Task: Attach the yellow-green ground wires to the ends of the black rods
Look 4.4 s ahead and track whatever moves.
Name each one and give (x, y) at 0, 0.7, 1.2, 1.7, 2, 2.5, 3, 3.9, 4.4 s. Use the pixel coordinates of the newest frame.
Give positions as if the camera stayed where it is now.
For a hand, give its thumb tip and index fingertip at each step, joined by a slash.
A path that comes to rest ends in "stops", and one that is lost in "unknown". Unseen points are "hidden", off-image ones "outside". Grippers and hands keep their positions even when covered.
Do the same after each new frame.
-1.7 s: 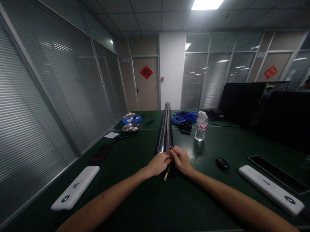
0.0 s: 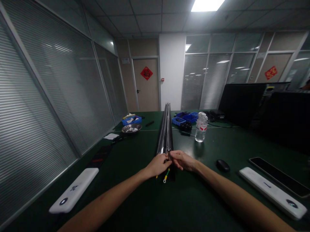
right hand: (171, 155)/(168, 160) (170, 158)/(166, 160) (170, 159)/(167, 164) (170, 159)/(168, 164) (170, 158)/(167, 159) (166, 156)/(167, 155) (167, 162)/(167, 157) (168, 157)/(169, 156) (167, 156)/(169, 157)

